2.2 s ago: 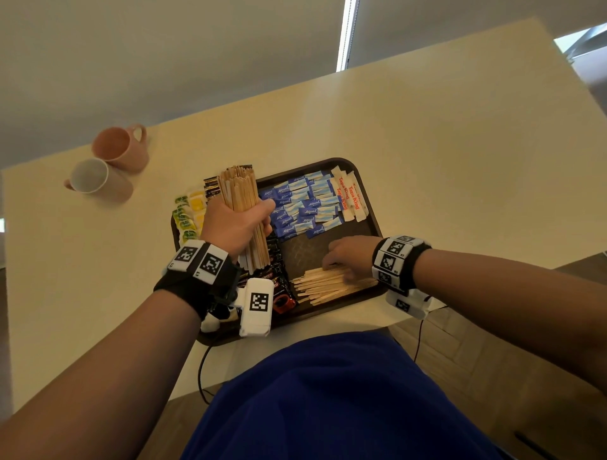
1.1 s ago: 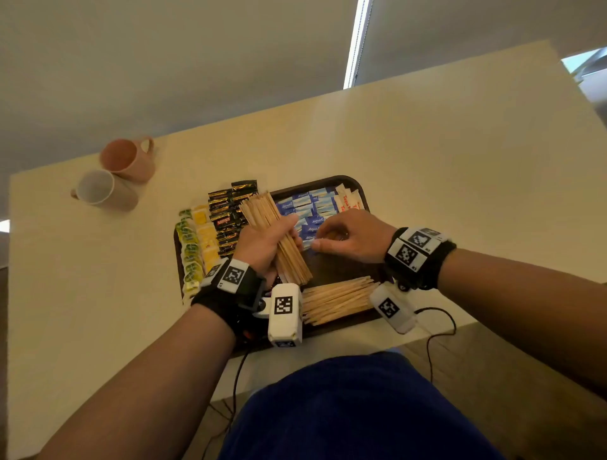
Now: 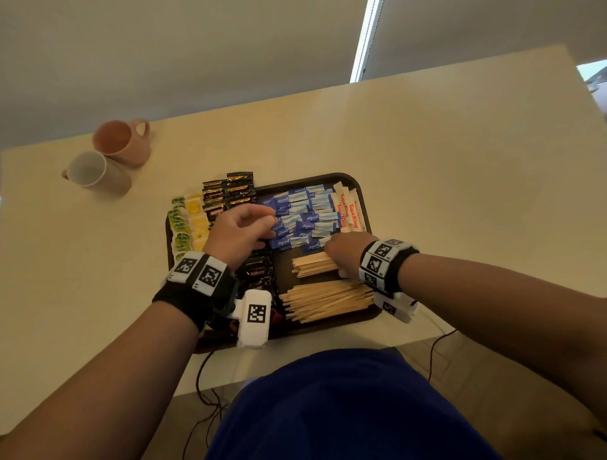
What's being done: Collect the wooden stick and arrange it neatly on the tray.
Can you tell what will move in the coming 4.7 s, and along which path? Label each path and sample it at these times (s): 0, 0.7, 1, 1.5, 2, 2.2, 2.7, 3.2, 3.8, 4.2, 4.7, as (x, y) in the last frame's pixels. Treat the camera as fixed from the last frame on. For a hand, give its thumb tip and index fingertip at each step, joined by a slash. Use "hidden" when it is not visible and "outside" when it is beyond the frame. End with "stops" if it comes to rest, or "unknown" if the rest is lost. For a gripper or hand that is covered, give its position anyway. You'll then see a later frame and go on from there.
bundle of wooden sticks: (321, 263) (316, 276) (316, 279) (323, 281) (332, 281) (334, 281) (330, 280) (330, 278) (329, 281) (330, 284) (325, 285)
left hand: (270, 216)/(274, 211) (258, 238)/(262, 232) (255, 239)/(259, 234) (288, 254)/(289, 252) (319, 268)/(314, 255) (323, 277)/(319, 263) (307, 267)/(298, 259) (304, 266)/(298, 255) (309, 269)/(309, 257) (315, 273)/(315, 260) (302, 265)/(307, 256)
right hand: (339, 273)/(331, 255) (326, 282)/(318, 248) (326, 275)/(315, 253) (349, 267)/(337, 253) (358, 261)/(348, 253) (359, 264)/(354, 263) (364, 266)/(358, 270) (361, 265)/(355, 265) (337, 263)/(328, 258) (335, 264)/(322, 256) (333, 272)/(320, 263)

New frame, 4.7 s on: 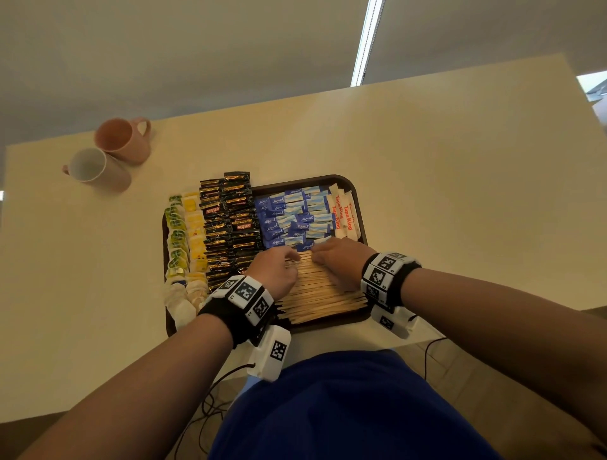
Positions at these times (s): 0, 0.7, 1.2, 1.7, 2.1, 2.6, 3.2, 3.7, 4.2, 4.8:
bundle of wooden sticks: (317, 285) (311, 288) (308, 287) (314, 278) (315, 275) (313, 285) (321, 283) (324, 281) stops
left hand: (294, 264)/(300, 255) (278, 261)/(281, 253) (272, 257)/(279, 253) (266, 261)/(273, 258) (264, 261)/(272, 259) (275, 262)/(281, 260) (294, 270)/(287, 276) (294, 269)/(289, 274) (297, 261)/(296, 266) (297, 261)/(293, 262)
right hand: (325, 272)/(314, 263) (316, 282)/(307, 276) (317, 301)/(306, 287) (315, 315)/(288, 308) (307, 317)/(278, 306) (324, 290)/(310, 271) (353, 262)/(346, 257) (348, 266)/(337, 254) (347, 268)/(335, 257) (344, 269)/(332, 255)

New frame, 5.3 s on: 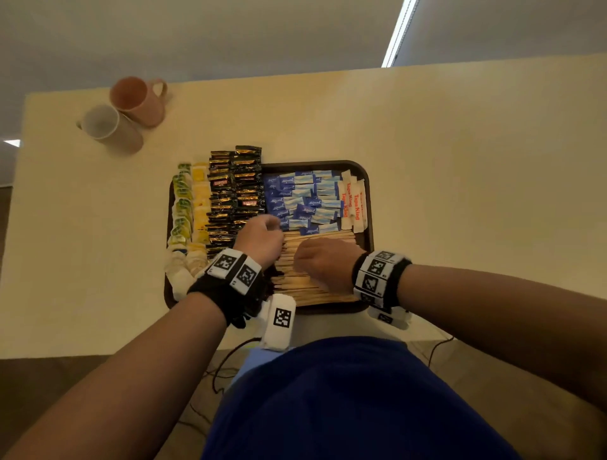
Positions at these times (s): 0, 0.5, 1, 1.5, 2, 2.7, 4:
bundle of wooden sticks: (318, 266) (304, 260) (304, 260) (308, 270) (307, 271) (310, 266) (308, 261)
left hand: (278, 231)/(285, 223) (247, 233)/(264, 229) (248, 233)/(262, 230) (261, 234)/(272, 231) (249, 236)/(259, 233) (234, 243)/(243, 242) (239, 239)/(250, 237)
right hand: (309, 275)/(293, 267) (288, 288)/(270, 279) (290, 291)/(270, 283) (320, 263)/(307, 247) (302, 278)/(295, 264) (282, 309)/(265, 296) (286, 306)/(270, 290)

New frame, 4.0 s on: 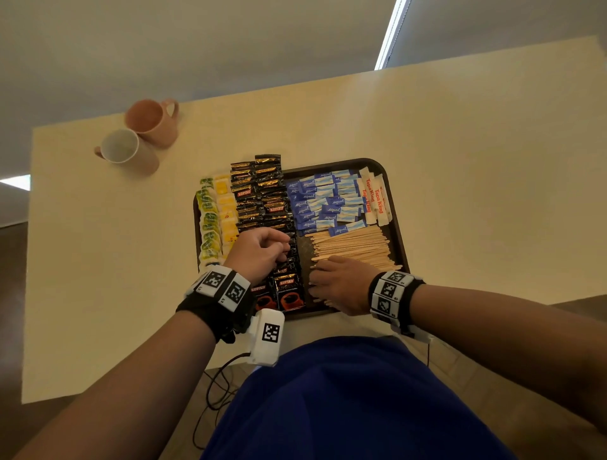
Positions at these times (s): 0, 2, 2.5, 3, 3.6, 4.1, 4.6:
bundle of wooden sticks: (351, 256) (334, 217) stops
brown tray of sachets: (300, 239) (299, 227) (296, 212) (288, 190) (292, 191) (290, 193) (303, 202)
left hand: (279, 244)/(290, 240) (194, 252)/(201, 263) (196, 241)/(206, 256) (194, 222)/(197, 230) (197, 235)/(198, 238) (192, 232)/(191, 228) (81, 167)/(75, 156)
right hand: (329, 304)/(310, 291) (386, 227)/(385, 222) (376, 222)/(374, 209) (368, 196)/(368, 188) (378, 208)/(374, 207) (372, 205)/(377, 197) (200, 115)/(203, 123)

